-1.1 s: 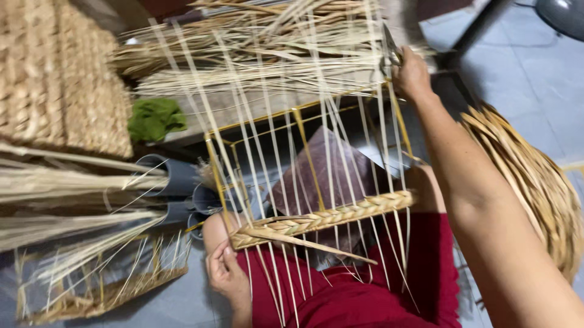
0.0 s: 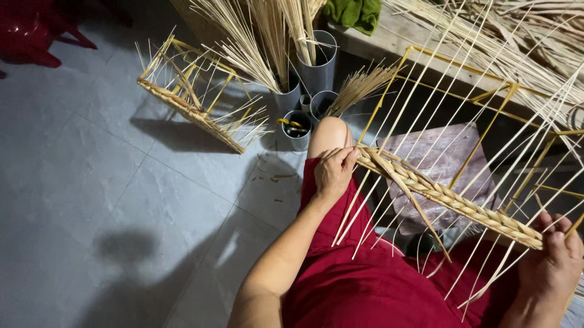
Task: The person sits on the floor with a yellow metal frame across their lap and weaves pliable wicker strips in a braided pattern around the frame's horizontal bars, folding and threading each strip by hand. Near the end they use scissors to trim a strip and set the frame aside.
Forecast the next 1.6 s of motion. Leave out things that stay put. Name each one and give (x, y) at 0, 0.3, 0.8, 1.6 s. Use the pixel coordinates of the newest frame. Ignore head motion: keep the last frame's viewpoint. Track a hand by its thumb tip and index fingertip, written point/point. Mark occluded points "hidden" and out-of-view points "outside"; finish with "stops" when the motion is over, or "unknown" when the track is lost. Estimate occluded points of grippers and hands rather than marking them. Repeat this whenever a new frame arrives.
yellow metal frame with braided wicker: (461, 169) (465, 175) (464, 186) (425, 174)
left hand: (355, 152)/(352, 150) (346, 156)/(345, 154) (339, 154)/(343, 153) (319, 150)/(323, 146)
right hand: (556, 234)/(556, 227) (573, 249)/(580, 240) (580, 273)/outside (514, 266)/(517, 253)

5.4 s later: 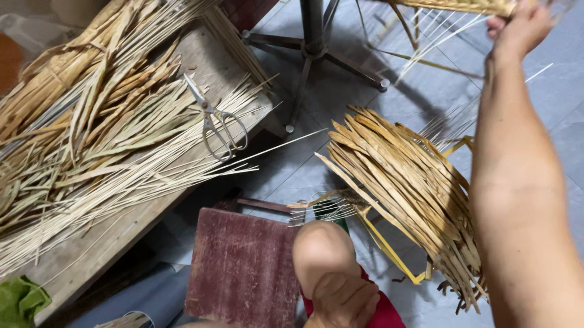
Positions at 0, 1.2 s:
yellow metal frame with braided wicker: (438, 14) (437, 65)
left hand: (375, 294)/(373, 289) (368, 301)/(367, 300)
right hand: outside (505, 141)/(497, 127)

